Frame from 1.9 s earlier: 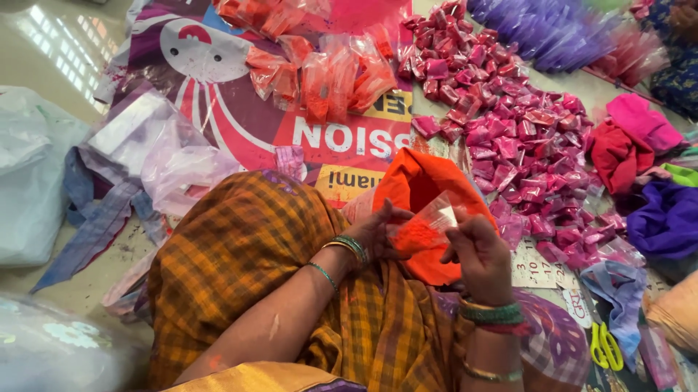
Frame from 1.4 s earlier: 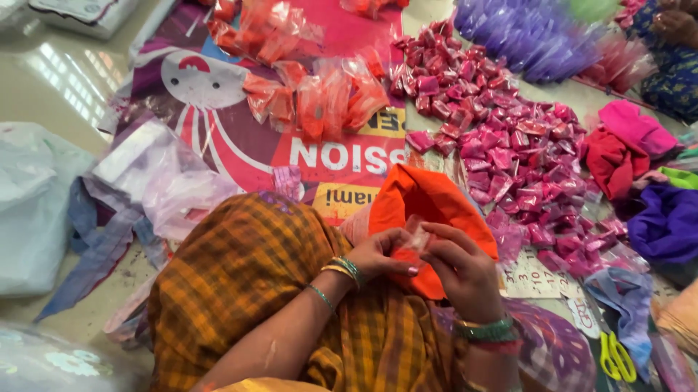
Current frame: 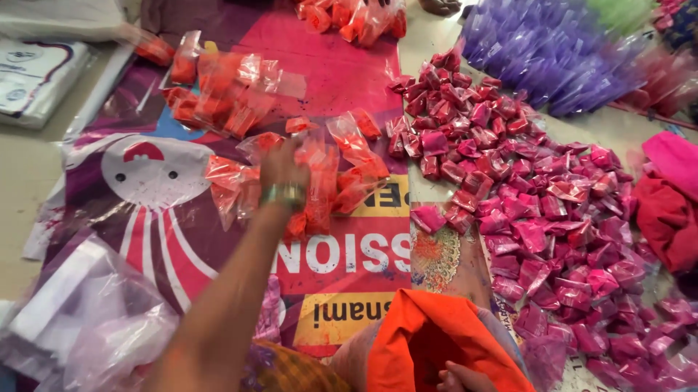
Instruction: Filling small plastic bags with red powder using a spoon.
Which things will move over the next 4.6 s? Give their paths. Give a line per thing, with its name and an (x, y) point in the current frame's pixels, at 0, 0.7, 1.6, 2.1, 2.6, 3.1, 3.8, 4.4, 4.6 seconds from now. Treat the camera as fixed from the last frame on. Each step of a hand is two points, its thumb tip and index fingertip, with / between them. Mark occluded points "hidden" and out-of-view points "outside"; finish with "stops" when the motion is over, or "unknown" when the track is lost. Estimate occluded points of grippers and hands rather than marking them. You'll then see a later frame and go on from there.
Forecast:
small clear bag of red powder: (299, 131) (326, 131) hidden hidden hidden hidden hidden hidden hidden
small clear plastic bag: hidden hidden hidden hidden hidden hidden hidden (278, 183) (292, 205)
large bunch of red powder packets: (335, 177) (340, 178) (353, 84) (325, 73) (325, 73) (325, 73) (363, 76) (310, 66) (316, 62)
small bunch of red powder packets: (231, 185) (231, 185) (231, 185) (231, 185) (262, 151) (325, 87) (330, 96) (310, 88) (315, 77)
left hand: (302, 166)/(300, 148) (287, 226)/(289, 237) (292, 231)/(286, 244) (249, 231)/(244, 234) (231, 225)/(231, 221) (244, 219)/(243, 214) (254, 215)/(261, 209) (253, 211)/(259, 206) (251, 210)/(259, 206)

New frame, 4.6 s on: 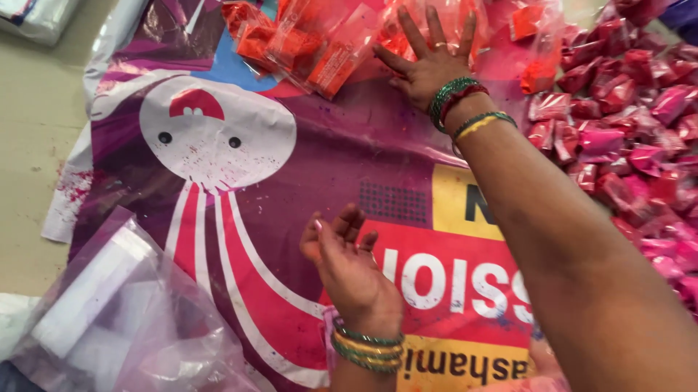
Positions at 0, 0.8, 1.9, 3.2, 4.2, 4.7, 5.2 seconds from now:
small clear plastic bag: (374, 223) outside hidden outside outside outside outside
left hand: (322, 225)/(329, 216) (413, 253)/(398, 243) (242, 292)/(209, 284) outside outside outside outside
right hand: (388, 84)/(377, 46) outside outside outside outside outside outside

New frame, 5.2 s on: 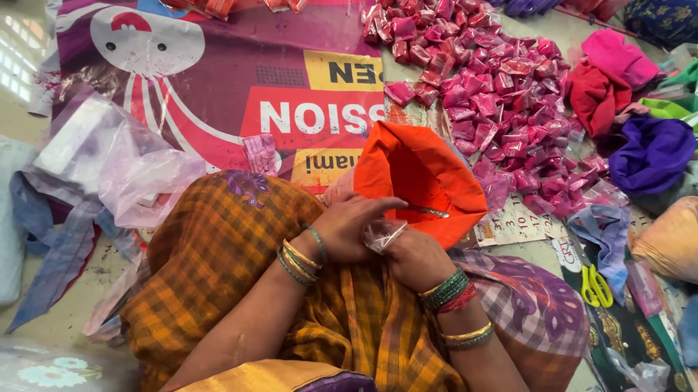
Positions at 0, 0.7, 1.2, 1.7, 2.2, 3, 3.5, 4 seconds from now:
small clear plastic bag: (383, 234) (385, 212) (380, 196) (374, 187) (375, 190) (374, 190) (373, 192) (374, 184)
metal spoon: (428, 211) (428, 211) (431, 211) (441, 210) (453, 208) (436, 202) (431, 195) (447, 186)
left hand: (378, 247)/(402, 202) (373, 215)/(381, 194) (366, 206)/(373, 181) (364, 203)/(367, 180) (363, 204)/(366, 182) (363, 203)/(366, 183) (364, 204)/(367, 181) (364, 201)/(365, 176)
right hand: (386, 250)/(364, 236) (397, 234)/(393, 211) (439, 212)/(450, 206) (444, 206)/(455, 202) (459, 210)/(463, 201) (472, 212)/(465, 205) (474, 204)/(464, 197) (466, 206)/(463, 193)

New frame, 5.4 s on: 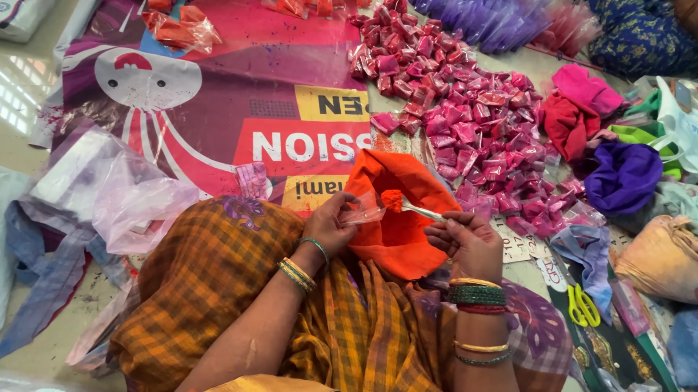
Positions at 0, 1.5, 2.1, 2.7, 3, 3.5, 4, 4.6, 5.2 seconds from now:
metal spoon: (417, 210) (415, 228) (414, 208) (409, 213) (414, 207) (425, 197) (418, 209) (412, 218) (415, 214)
left hand: (352, 225)/(353, 201) (356, 223)/(353, 199) (355, 224)/(354, 200) (356, 226)/(356, 196) (369, 228)/(358, 197) (363, 226)/(356, 196) (363, 222)/(352, 194) (363, 225)/(355, 196) (359, 228)/(355, 197)
right hand: (453, 220)/(449, 215) (414, 226)/(410, 220) (439, 218)/(436, 213) (445, 220)/(439, 216) (399, 232)/(389, 221) (449, 215)/(445, 207) (409, 218)/(406, 210) (434, 222)/(429, 217) (453, 221)/(445, 216)

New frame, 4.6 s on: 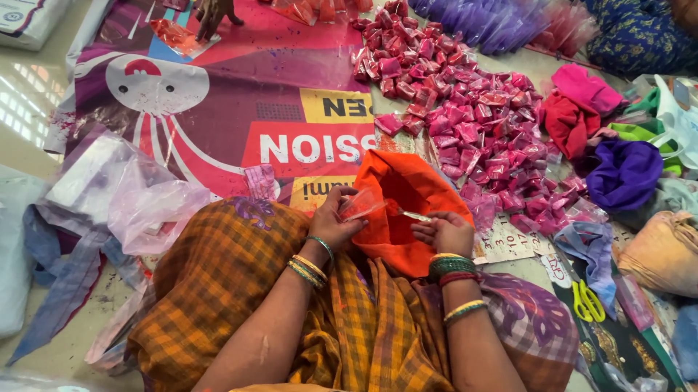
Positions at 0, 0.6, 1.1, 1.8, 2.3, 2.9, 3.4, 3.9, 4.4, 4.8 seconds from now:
small clear plastic bag: (361, 205) (362, 208) (362, 214) (366, 215) (368, 216) (363, 208) (342, 206) (343, 207) (353, 213) (364, 208)
metal spoon: (413, 216) (417, 210) (411, 212) (414, 210) (411, 213) (395, 202) (403, 216) (407, 224) (422, 207) (418, 206)
left hand: (365, 222)/(357, 193) (361, 225)/(357, 194) (362, 228)/(358, 196) (367, 234)/(361, 201) (369, 239)/(363, 203) (365, 229)/(366, 197) (340, 193)/(341, 171) (333, 190)/(347, 179) (347, 197)/(361, 192) (372, 228)/(363, 193)
right hand: (436, 220)/(431, 214) (454, 216)/(446, 212) (446, 216)/(437, 211) (448, 213)/(440, 209) (443, 214)/(434, 210) (433, 218)/(419, 209) (416, 214)/(411, 208) (423, 227)/(419, 220) (451, 217)/(445, 212) (457, 213)/(449, 209)

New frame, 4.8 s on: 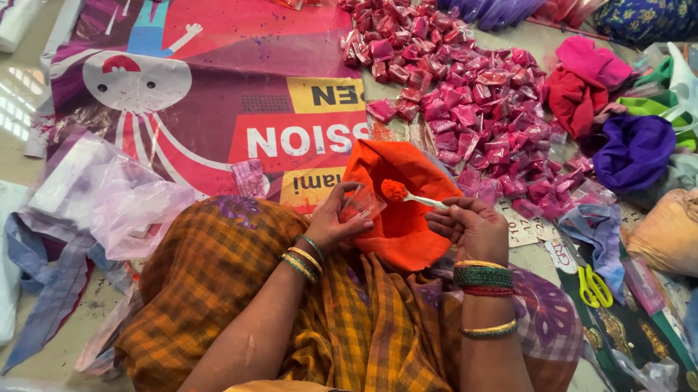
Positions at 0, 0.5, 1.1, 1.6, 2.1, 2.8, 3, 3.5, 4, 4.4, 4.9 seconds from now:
small clear plastic bag: (361, 204) (365, 210) (353, 198) (357, 204) (387, 205) (381, 209) (378, 208) (385, 210) (386, 209) (353, 182) (351, 181)
left hand: (370, 224)/(359, 187) (371, 236)/(365, 186) (348, 212)/(354, 175) (371, 225)/(357, 176) (366, 235)/(377, 199) (362, 221)/(369, 197) (361, 218)/(368, 195) (372, 229)/(370, 208) (367, 222)/(375, 210) (316, 176)/(347, 181) (323, 180)/(343, 183)
right hand: (458, 205)/(450, 201) (445, 209)/(438, 205) (454, 205)/(446, 191) (371, 215)/(373, 195) (391, 219)/(393, 218) (410, 212)/(406, 204) (414, 211)/(409, 201) (389, 220)/(410, 184) (422, 192)/(413, 195) (421, 224)/(435, 217) (433, 230)/(442, 221)

